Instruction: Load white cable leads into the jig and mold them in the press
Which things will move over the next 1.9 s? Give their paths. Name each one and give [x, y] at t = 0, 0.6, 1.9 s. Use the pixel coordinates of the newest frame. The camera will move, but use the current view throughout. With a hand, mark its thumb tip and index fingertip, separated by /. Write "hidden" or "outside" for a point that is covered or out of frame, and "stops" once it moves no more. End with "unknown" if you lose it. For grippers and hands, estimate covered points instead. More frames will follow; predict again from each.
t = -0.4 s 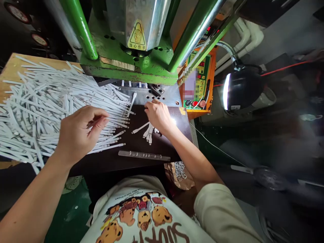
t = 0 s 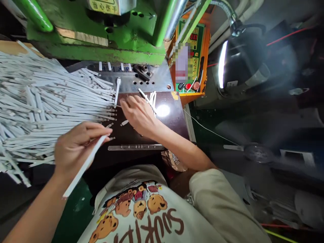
white flat cable lead: [85, 166] [137, 157] [138, 161]
left hand: [106, 135]/[110, 130] [129, 153]/[135, 148] [104, 148]/[107, 142]
right hand: [127, 110]/[124, 110] [147, 150]/[141, 151] [154, 138]/[152, 139]

